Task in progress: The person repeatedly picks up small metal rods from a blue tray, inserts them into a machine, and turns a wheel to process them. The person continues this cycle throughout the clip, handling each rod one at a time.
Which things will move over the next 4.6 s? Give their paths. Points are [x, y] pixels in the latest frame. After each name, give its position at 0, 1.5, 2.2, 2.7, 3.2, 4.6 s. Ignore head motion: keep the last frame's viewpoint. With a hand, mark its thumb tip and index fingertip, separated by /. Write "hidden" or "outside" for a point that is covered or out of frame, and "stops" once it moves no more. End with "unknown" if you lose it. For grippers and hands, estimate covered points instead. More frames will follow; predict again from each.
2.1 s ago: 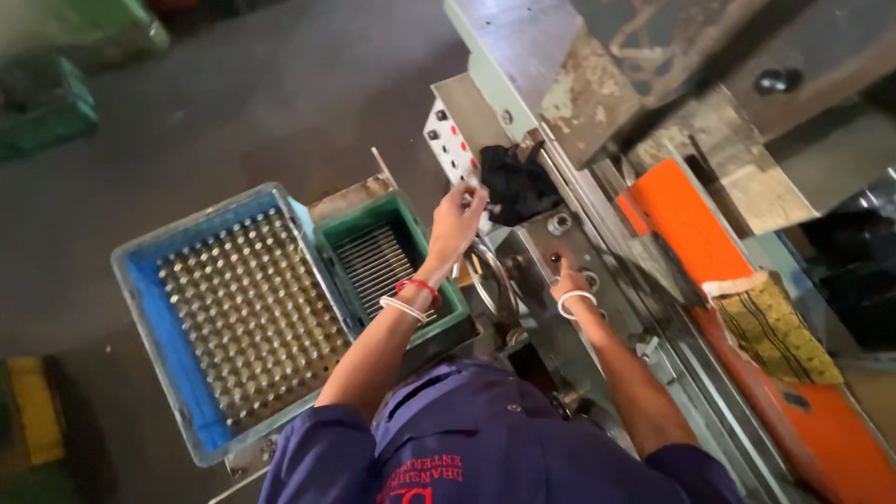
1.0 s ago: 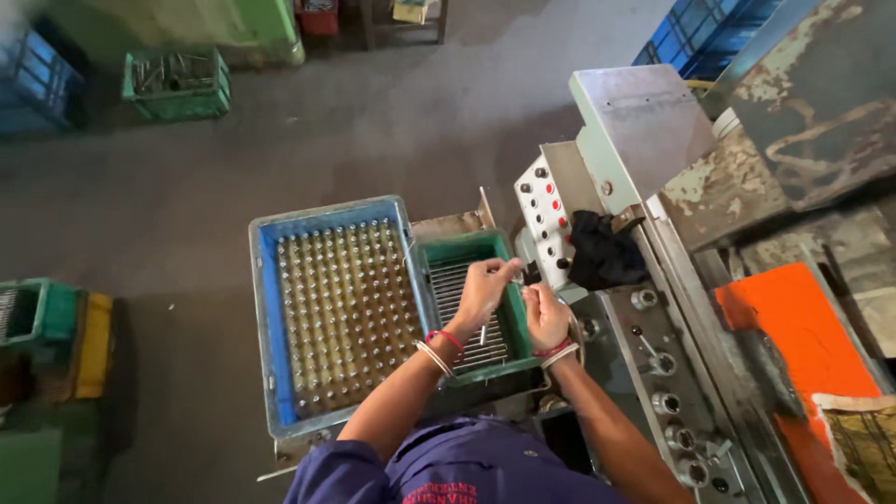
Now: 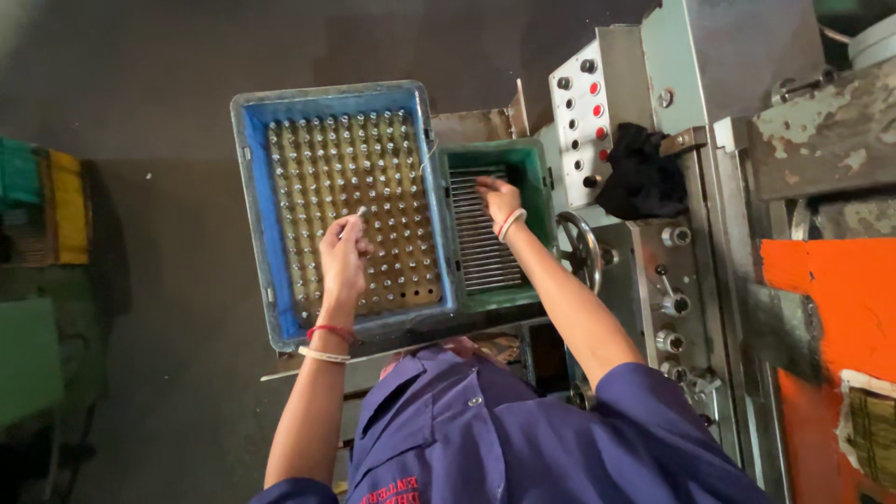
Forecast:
small steel rod: hidden [432, 220] [554, 278] [564, 294] [526, 328] [484, 274]
metal driving dog clamp: hidden [431, 242] [545, 276] [568, 294] [572, 308] [493, 242]
steel T-handle key: [484, 189] [448, 248] [574, 315] [579, 360] [625, 351] [585, 467]
left hand: [356, 215]/[359, 216] [430, 211]/[444, 219] [559, 260]/[564, 273] [596, 305]/[585, 295] [602, 314]/[572, 328] [510, 223]/[509, 229]
right hand: [471, 170]/[467, 159] [437, 258]/[432, 249] [577, 335]/[589, 338] [577, 361]/[569, 366] [587, 362]/[597, 353] [584, 470]/[581, 483]

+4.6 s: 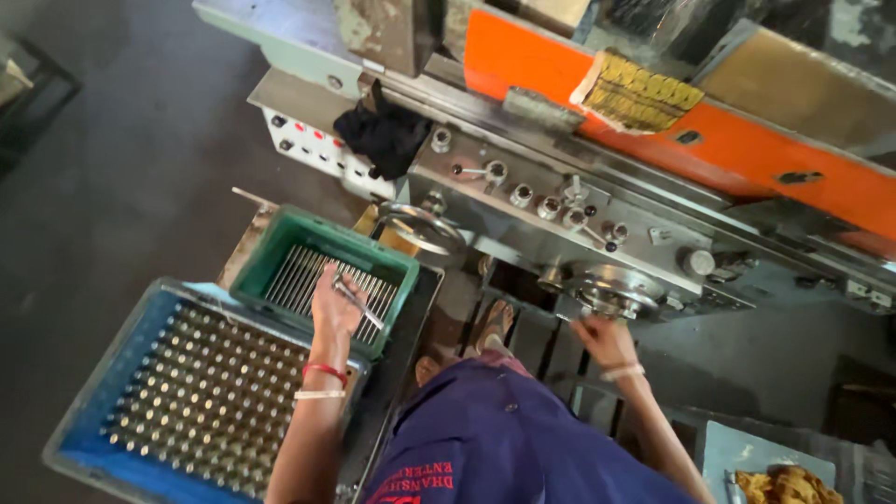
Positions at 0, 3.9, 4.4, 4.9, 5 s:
small steel rod: [361, 307] outside outside outside outside
metal driving dog clamp: [337, 283] hidden outside outside outside
left hand: [329, 260]/[336, 264] outside outside outside outside

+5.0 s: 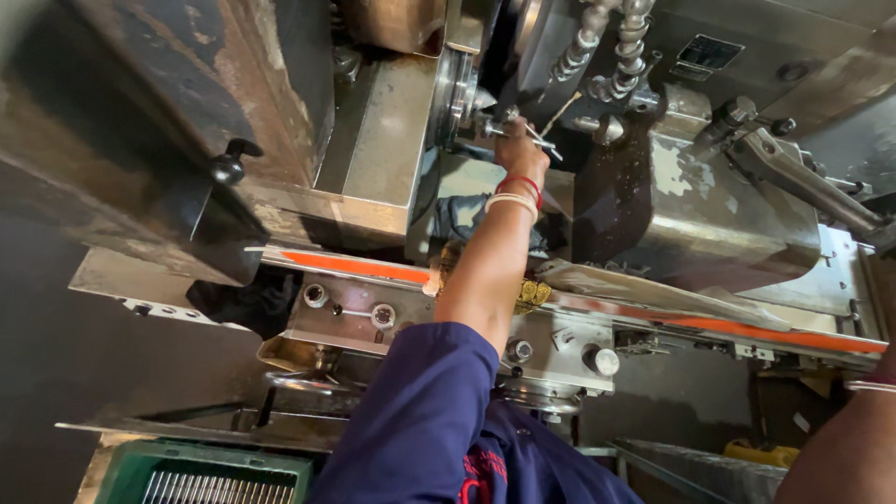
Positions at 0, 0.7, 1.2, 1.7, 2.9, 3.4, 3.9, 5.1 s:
small steel rod: [535, 139] [538, 112] [533, 116] [533, 116] hidden hidden hidden hidden
small steel rod: [525, 139] [525, 123] [521, 141] [360, 240] outside outside outside hidden
metal driving dog clamp: [511, 116] [500, 105] [482, 101] [482, 101] hidden hidden hidden hidden
metal driving dog clamp: [486, 127] [484, 125] [478, 131] [363, 231] outside outside hidden outside
steel T-handle key: hidden [885, 277] hidden hidden outside outside hidden outside
ball-tipped control lever: [353, 311] [353, 311] [353, 311] [380, 334] [350, 333] stops
left hand: [510, 93]/[504, 96] [501, 88]/[503, 85] [513, 102]/[515, 108] [398, 246]/[376, 226] outside outside outside outside
right hand: [871, 255]/[876, 258] [868, 260]/[886, 262] [787, 353]/[790, 331] [375, 357]/[359, 317] outside outside outside outside

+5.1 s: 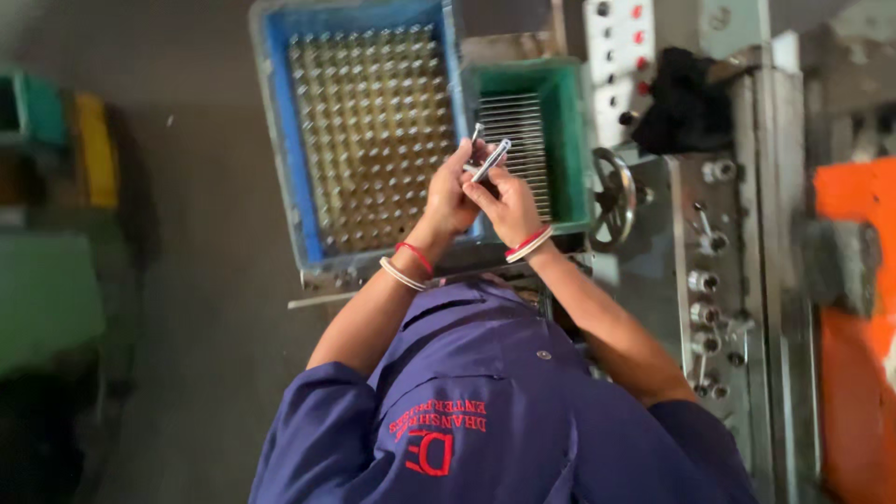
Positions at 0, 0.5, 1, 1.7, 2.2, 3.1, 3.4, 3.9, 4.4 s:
small steel rod: [475, 141] [589, 210] [621, 234] [561, 270] [610, 250] [490, 198] [529, 200] [837, 206] outside
metal driving dog clamp: [472, 168] [580, 209] [624, 233] [617, 250] [617, 256] [499, 162] [543, 164] outside outside
steel T-handle key: [491, 160] [614, 237] [628, 297] [674, 289] [612, 300] [600, 446] [590, 436] hidden hidden
left hand: [461, 138]/[480, 147] [591, 188]/[598, 202] [651, 246]/[643, 230] [648, 250]/[616, 266] [645, 271]/[622, 277] [519, 145]/[513, 159] [562, 147]/[558, 154] outside outside
right hand: [470, 180]/[470, 172] [612, 253]/[626, 260] [626, 297]/[619, 301] [635, 302]/[647, 293] [601, 309]/[619, 336] [603, 427]/[587, 444] [593, 428]/[592, 435] outside outside

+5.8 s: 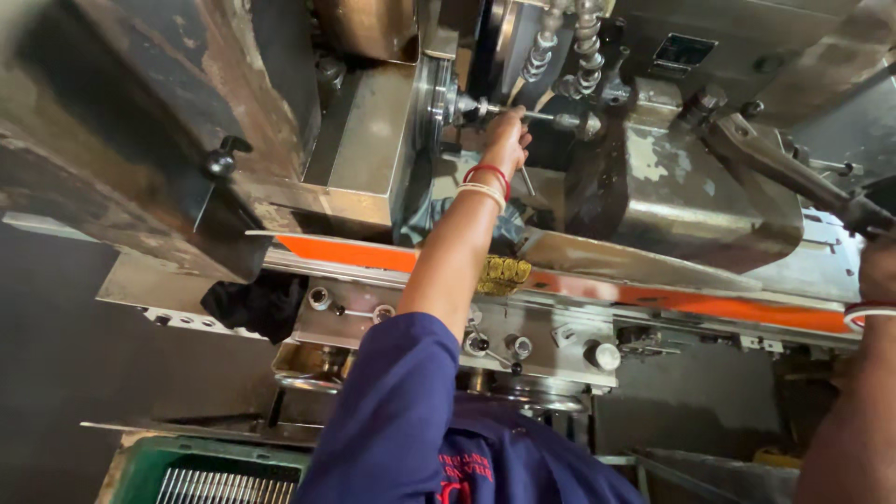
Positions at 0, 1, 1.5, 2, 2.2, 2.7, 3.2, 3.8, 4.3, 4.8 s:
small steel rod: [524, 113] [529, 113] [525, 112] [524, 112] [514, 132] [513, 137] [507, 137] [510, 119] [505, 130] [396, 165]
small steel rod: [524, 171] [531, 158] [529, 156] [521, 158] [535, 156] [536, 153] [519, 135] [521, 108] stops
metal driving dog clamp: [483, 106] [483, 106] [483, 106] [485, 103] [482, 111] [483, 132] [469, 129] [471, 124] [468, 128] [389, 154]
metal driving dog clamp: hidden hidden hidden hidden hidden [502, 124] [495, 116] [485, 104] stops
ball-tipped control lever: [354, 312] [354, 312] [354, 312] [354, 312] [354, 312] [354, 312] [354, 312] [354, 312] [354, 312] [412, 338]
left hand: [529, 92]/[527, 106] [515, 84]/[515, 102] [505, 77]/[521, 89] [493, 82]/[499, 93] [492, 85]/[506, 89] [505, 114]/[508, 110] [493, 103]/[490, 106] [483, 97]/[489, 95] [494, 108]/[493, 100] [433, 158]/[430, 163]
right hand: [871, 222]/[868, 221] [881, 224]/[880, 225] [877, 219]/[875, 223] [869, 224]/[867, 225] [847, 241]/[840, 240] [846, 204]/[839, 205] [856, 209]/[852, 209] [858, 232]/[855, 229] [860, 267]/[860, 267] [412, 369]/[390, 337]

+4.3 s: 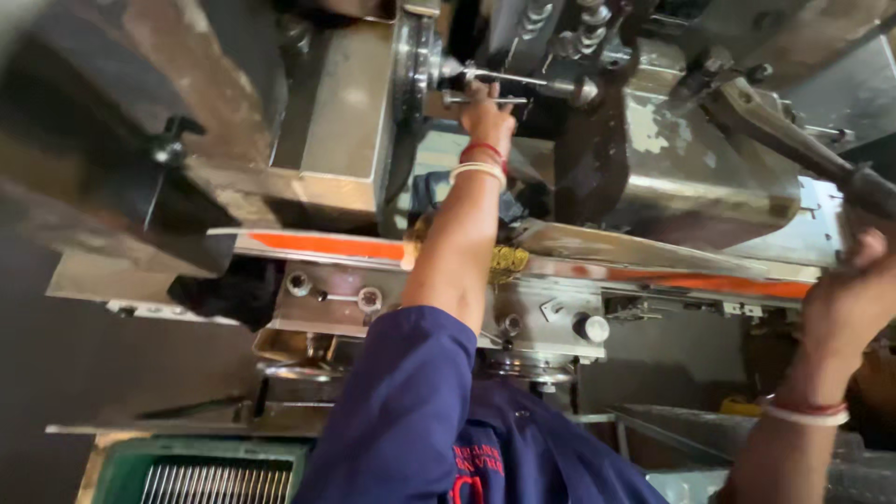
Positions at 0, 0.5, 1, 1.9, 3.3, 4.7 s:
small steel rod: [493, 99] [379, 149] [198, 499] outside outside hidden
metal driving dog clamp: [454, 98] [373, 136] [130, 471] outside hidden outside
ball-tipped control lever: [339, 297] [393, 328] [341, 311] [333, 323] stops
left hand: [481, 74]/[479, 65] [422, 141]/[417, 145] [130, 453]/[148, 445] outside outside outside
right hand: [863, 248]/[862, 247] [402, 357]/[377, 325] [320, 361]/[311, 333] outside outside outside

